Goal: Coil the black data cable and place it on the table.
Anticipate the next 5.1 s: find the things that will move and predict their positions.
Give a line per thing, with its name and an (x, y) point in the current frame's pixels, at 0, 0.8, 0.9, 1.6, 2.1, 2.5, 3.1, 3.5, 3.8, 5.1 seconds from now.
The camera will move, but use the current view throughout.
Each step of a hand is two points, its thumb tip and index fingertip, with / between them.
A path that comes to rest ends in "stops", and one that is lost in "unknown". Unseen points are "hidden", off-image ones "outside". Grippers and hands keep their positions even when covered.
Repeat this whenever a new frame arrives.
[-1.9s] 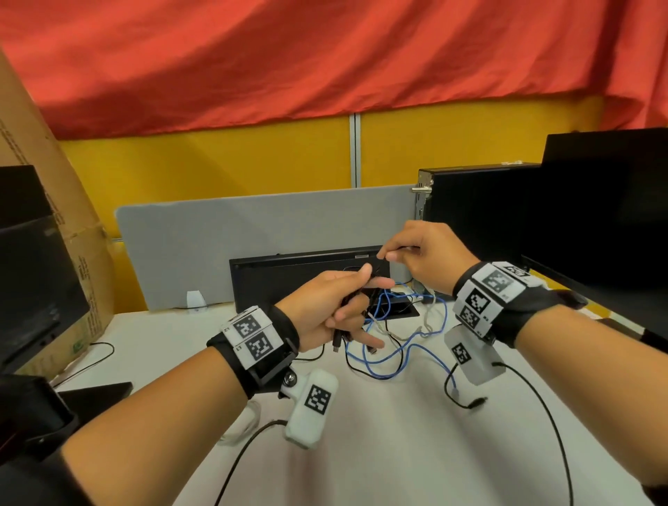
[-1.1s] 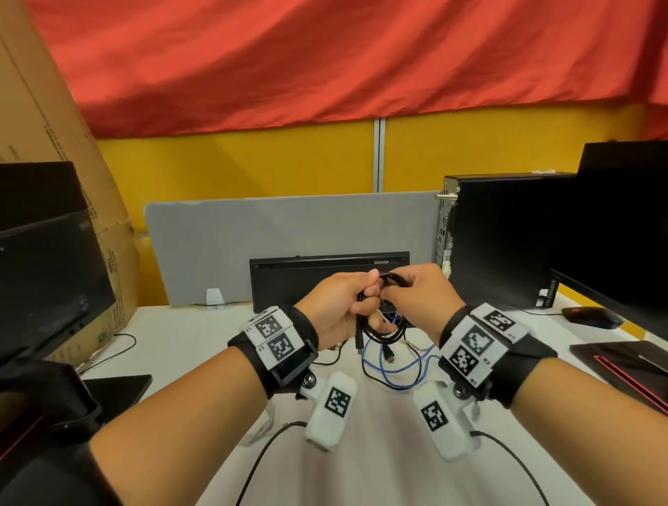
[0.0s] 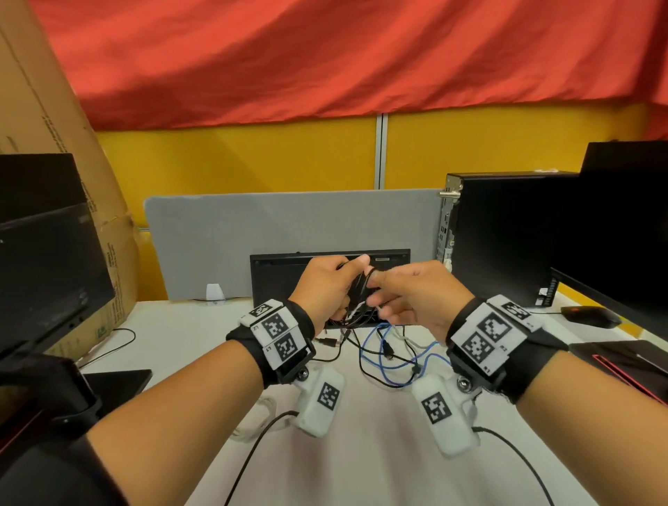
black data cable: (360, 294) (339, 286) (338, 286) (319, 282) (317, 285) (324, 283) (360, 284) (369, 282) stops
left hand: (366, 256)/(352, 280) (338, 253)/(326, 278) (334, 254)/(322, 278) (312, 247)/(300, 266) (311, 252)/(295, 277) (311, 248)/(305, 266) (348, 245)/(339, 264) (349, 242)/(345, 265) (346, 247)/(363, 265) (359, 251)/(371, 256)
right hand: (367, 275)/(368, 291) (390, 266)/(382, 275) (395, 261)/(393, 272) (388, 293)/(397, 292) (403, 266)/(396, 266) (404, 279)/(398, 286) (391, 265)/(389, 263) (386, 276)/(373, 275) (376, 275)/(369, 262) (400, 266)/(394, 266)

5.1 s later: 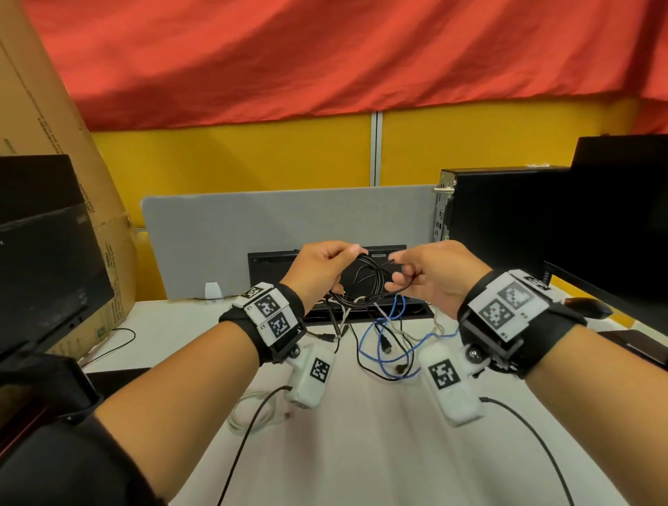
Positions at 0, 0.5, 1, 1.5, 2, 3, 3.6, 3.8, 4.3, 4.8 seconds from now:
black data cable: (362, 280) (335, 272) (333, 271) (333, 276) (358, 277) (373, 274) (367, 268) (343, 263) (339, 268) (349, 271)
left hand: (355, 246)/(367, 251) (324, 236)/(335, 242) (320, 236)/(331, 242) (314, 246)/(323, 251) (341, 240)/(354, 249) (349, 248)/(365, 253) (343, 237)/(359, 241) (318, 237)/(332, 238) (316, 241)/(331, 245) (323, 245)/(335, 247)
right hand: (395, 260)/(389, 260) (404, 252)/(399, 259) (400, 244)/(415, 261) (417, 266)/(409, 272) (383, 266)/(388, 276) (380, 270)/(369, 274) (389, 295)/(389, 275) (408, 279)/(394, 280) (398, 262)/(406, 283) (397, 282)/(378, 280)

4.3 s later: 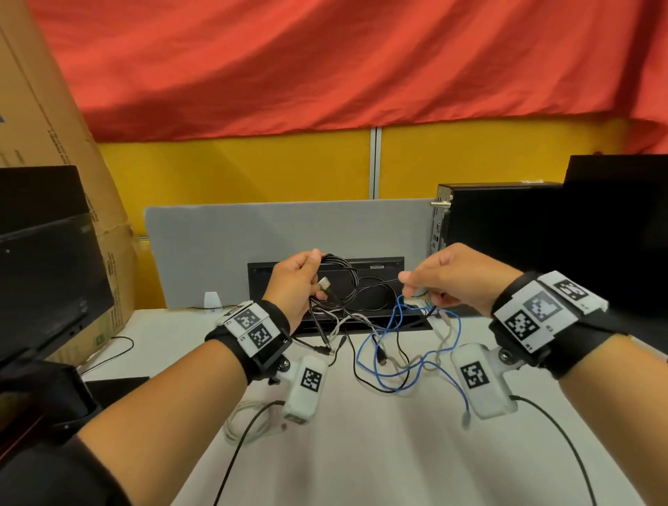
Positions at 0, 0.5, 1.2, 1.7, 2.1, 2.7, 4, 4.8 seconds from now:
black data cable: (337, 280) (347, 283) (363, 302) (371, 293) (370, 288) (366, 285) (370, 274) (386, 305)
left hand: (315, 253)/(330, 257) (322, 257)/(334, 259) (356, 275)/(367, 283) (353, 257)/(369, 274) (350, 260)/(368, 269) (347, 261)/(363, 269) (343, 267)/(358, 266) (382, 287)/(377, 283)
right hand: (395, 274)/(402, 296) (393, 294)/(375, 292) (381, 289)/(401, 311) (397, 277)/(393, 280) (385, 279)/(381, 283) (385, 299)/(377, 288) (402, 276)/(388, 279) (393, 281)/(382, 292)

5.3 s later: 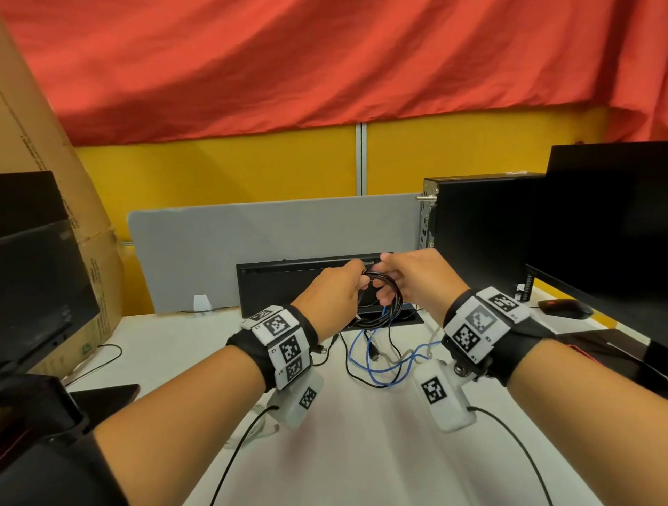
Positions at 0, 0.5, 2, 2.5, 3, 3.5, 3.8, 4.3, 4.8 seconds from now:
black data cable: (378, 297) (374, 303) (362, 295) (357, 291) (351, 288) (349, 281) (351, 277) (348, 275) (358, 280)
left hand: (361, 277)/(357, 283) (364, 262)/(363, 288) (351, 257)/(350, 270) (344, 258)/(348, 271) (336, 257)/(336, 270) (321, 258)/(334, 274) (326, 266)/(341, 269) (325, 268)/(340, 269) (336, 280)/(353, 285)
right hand: (379, 257)/(373, 270) (363, 293)/(379, 294) (378, 279)/(373, 279) (368, 276)/(356, 272) (369, 305)/(363, 301) (383, 295)/(383, 296) (372, 290)/(368, 287) (354, 281)/(351, 270) (379, 270)/(361, 266)

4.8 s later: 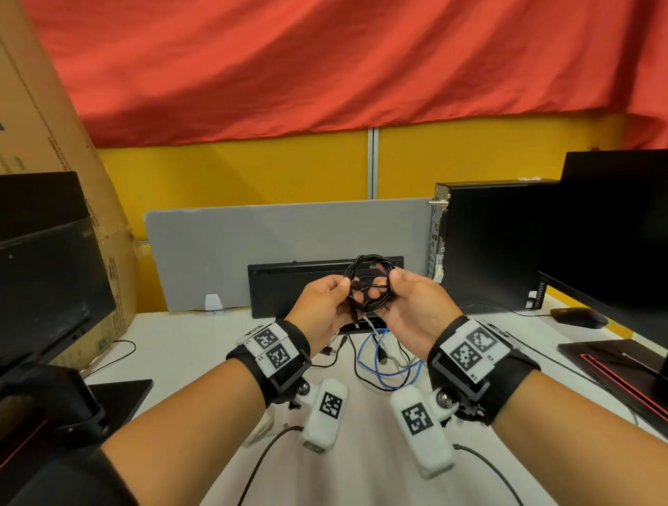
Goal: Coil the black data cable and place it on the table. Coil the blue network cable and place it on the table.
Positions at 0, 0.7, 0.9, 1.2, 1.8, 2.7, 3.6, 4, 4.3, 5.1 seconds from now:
black data cable: (369, 283) (307, 314) (293, 346) (276, 394) (267, 420) stops
blue network cable: (389, 360) (389, 360) (389, 360) (389, 360) (389, 360) (419, 339) (410, 265) (387, 242) (380, 223) (401, 266)
left hand: (347, 282)/(364, 287) (284, 297)/(291, 300) (273, 332)/(275, 336) (257, 389)/(258, 387) (250, 405)/(248, 406) (419, 377)/(410, 377) (372, 257)/(373, 273) (334, 240)/(333, 252) (322, 223)/(326, 234) (391, 221)/(391, 231)
right hand: (391, 273)/(373, 269) (312, 332)/(319, 312) (296, 349)/(309, 346) (287, 375)/(299, 381) (319, 398)/(322, 400) (426, 362)/(420, 352) (467, 244)/(464, 252) (532, 225)/(524, 233) (519, 251)/(512, 258) (429, 246)/(428, 206)

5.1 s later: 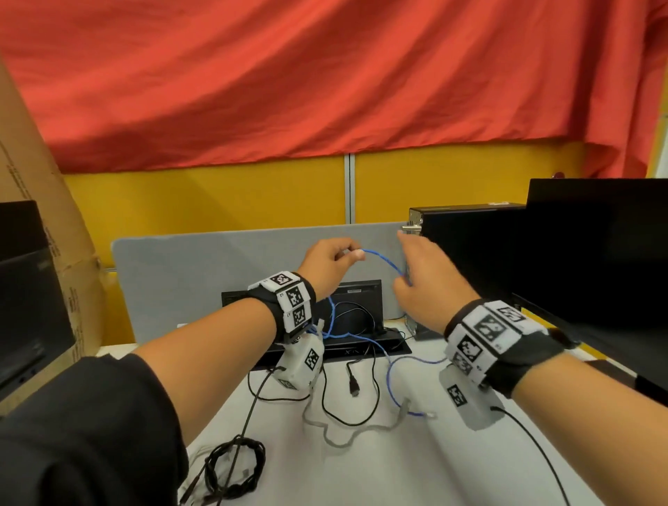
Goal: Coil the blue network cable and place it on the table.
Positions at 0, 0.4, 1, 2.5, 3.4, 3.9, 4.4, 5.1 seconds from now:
blue network cable: (360, 303) (370, 267) (369, 258) (335, 307) (314, 271) (318, 287) (307, 321) (322, 270)
light gray network cable: (326, 423) (326, 423) (326, 423) (312, 362) (353, 254) (328, 344) (327, 360) (282, 344)
left hand: (361, 249)/(361, 260) (349, 276)/(340, 288) (317, 268)/(311, 275) (310, 259)/(306, 279) (250, 270)/(242, 287) (272, 271)/(266, 291) (289, 279)/(281, 296) (288, 268)/(290, 283)
right hand: (398, 275)/(396, 235) (403, 249)/(405, 266) (465, 226)/(455, 240) (342, 314)/(340, 324) (409, 274)/(414, 264) (362, 311)/(349, 308) (320, 308)/(312, 307) (354, 263)/(356, 277)

